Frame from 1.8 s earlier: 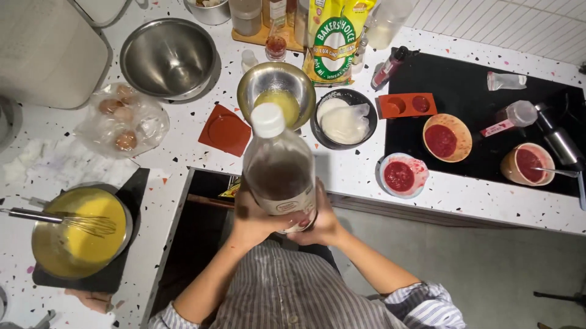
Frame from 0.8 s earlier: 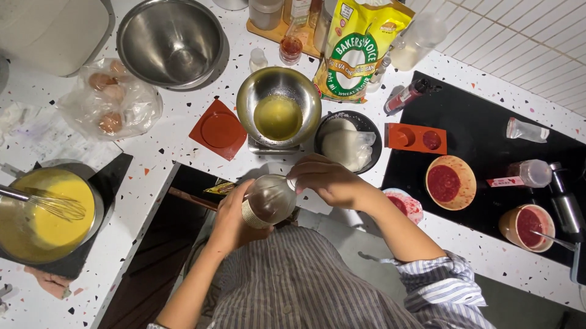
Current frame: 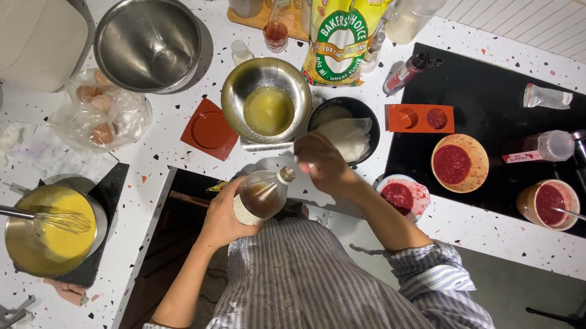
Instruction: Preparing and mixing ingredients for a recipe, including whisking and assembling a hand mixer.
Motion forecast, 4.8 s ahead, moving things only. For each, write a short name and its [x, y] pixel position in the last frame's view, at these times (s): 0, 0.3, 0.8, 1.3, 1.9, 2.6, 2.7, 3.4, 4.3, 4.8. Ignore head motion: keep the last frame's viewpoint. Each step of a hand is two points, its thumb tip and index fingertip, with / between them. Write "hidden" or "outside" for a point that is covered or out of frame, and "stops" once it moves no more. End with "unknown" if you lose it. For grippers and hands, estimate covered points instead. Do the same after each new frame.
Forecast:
vinegar bottle: [259, 196] [236, 186] [223, 179] [220, 177] [221, 179] [219, 178] [219, 178] [219, 176] [285, 234] [399, 304]
white bottle cap: [307, 167] [344, 160] [345, 185] [345, 187] [344, 186] [343, 187] [343, 186] [340, 185] [329, 238] outside
left hand: [260, 226]/[245, 176] [243, 211]/[221, 167] [233, 198]/[210, 158] [229, 197]/[207, 157] [229, 199]/[209, 160] [231, 193]/[208, 157] [231, 193]/[208, 157] [232, 192]/[208, 153] [274, 261]/[287, 210] [377, 320]/[419, 283]
right hand: [310, 170]/[302, 171] [338, 161]/[338, 161] [341, 191]/[344, 183] [342, 193]/[343, 184] [342, 194]/[344, 186] [339, 192]/[342, 185] [339, 192]/[341, 185] [337, 191]/[338, 184] [333, 246]/[331, 228] outside

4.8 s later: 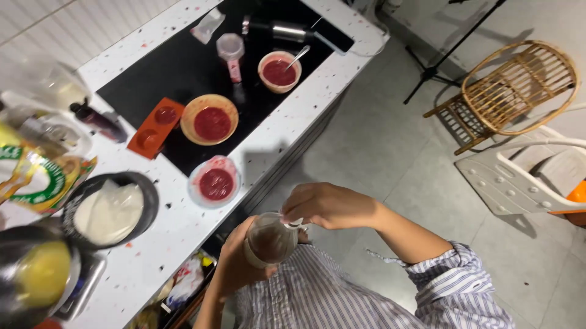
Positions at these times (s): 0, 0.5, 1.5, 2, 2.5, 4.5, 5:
vinegar bottle: [270, 241] [354, 179] [362, 148] [352, 135] [345, 110] hidden hidden
white bottle cap: [293, 220] [397, 160] [414, 132] [407, 108] [387, 101] hidden hidden
left hand: [275, 267]/[260, 215] [351, 202]/[358, 157] [352, 164]/[374, 137] [343, 155]/[364, 124] [326, 144]/[343, 93] unknown
right hand: [304, 223]/[286, 214] [399, 172]/[392, 155] [411, 128]/[418, 141] [396, 121]/[408, 104] [371, 107]/[380, 95] [453, 112]/[454, 111] [444, 26]/[445, 25]

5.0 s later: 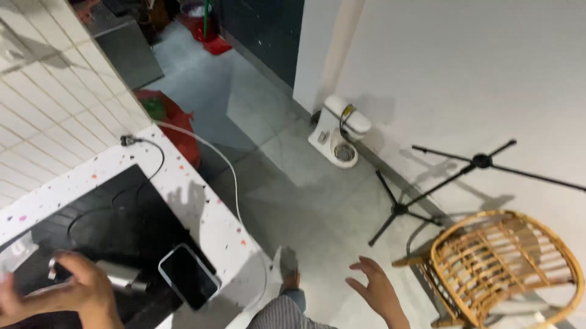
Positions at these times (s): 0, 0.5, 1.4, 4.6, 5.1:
left hand: [51, 259]/[31, 273] [186, 144]/[158, 151] [297, 71]/[285, 63] [56, 7]/[52, 11] outside
right hand: [348, 278]/[354, 271] [370, 215]/[372, 210] [313, 114]/[309, 109] unknown

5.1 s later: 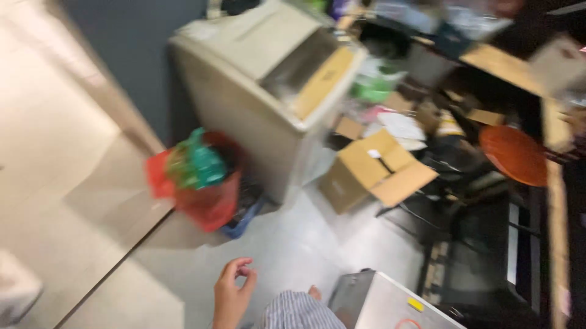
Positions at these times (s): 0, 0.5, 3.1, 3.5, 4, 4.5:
gray electric hand mixer: hidden [267, 183] outside outside outside outside
left hand: [251, 272]/[245, 261] [88, 308]/[73, 291] outside outside outside outside

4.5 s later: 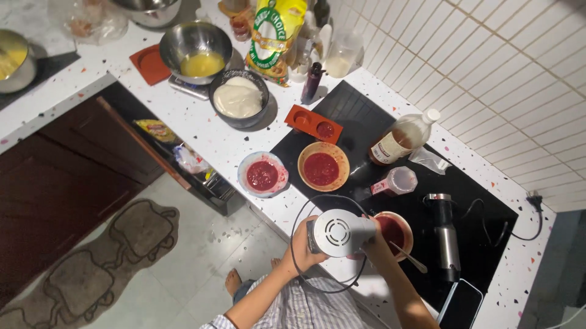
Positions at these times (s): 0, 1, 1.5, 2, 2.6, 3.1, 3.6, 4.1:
yellow plastic pouch: hidden hidden hidden outside [137, 299] outside outside outside

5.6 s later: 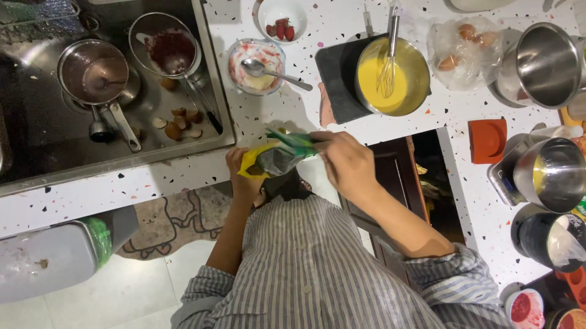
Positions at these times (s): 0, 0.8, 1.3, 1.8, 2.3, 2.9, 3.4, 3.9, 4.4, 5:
yellow plastic pouch: [264, 162] [275, 167] [268, 167] [272, 169] [270, 157] [286, 172] [252, 158] stops
green packet: [288, 151] [290, 121] [302, 119] stops
small white sachet: hidden hidden hidden hidden hidden hidden [312, 147] [368, 132] [416, 96] [427, 86]
left hand: [264, 165]/[247, 151] [260, 170]/[247, 157] [268, 175]/[251, 155] [264, 172]/[248, 157] [263, 177]/[242, 160] [270, 189]/[253, 166] [261, 180]/[229, 152] [239, 197]/[204, 146] [413, 99]/[415, 89] [430, 82]/[427, 80]
right hand: [323, 151]/[320, 148] [312, 136]/[319, 119] [299, 168]/[293, 159] [284, 186]/[273, 177] [292, 175]/[275, 162] [282, 186]/[273, 169] [311, 154]/[309, 144] [367, 140]/[379, 119] [408, 109]/[416, 87] [428, 90]/[427, 86]

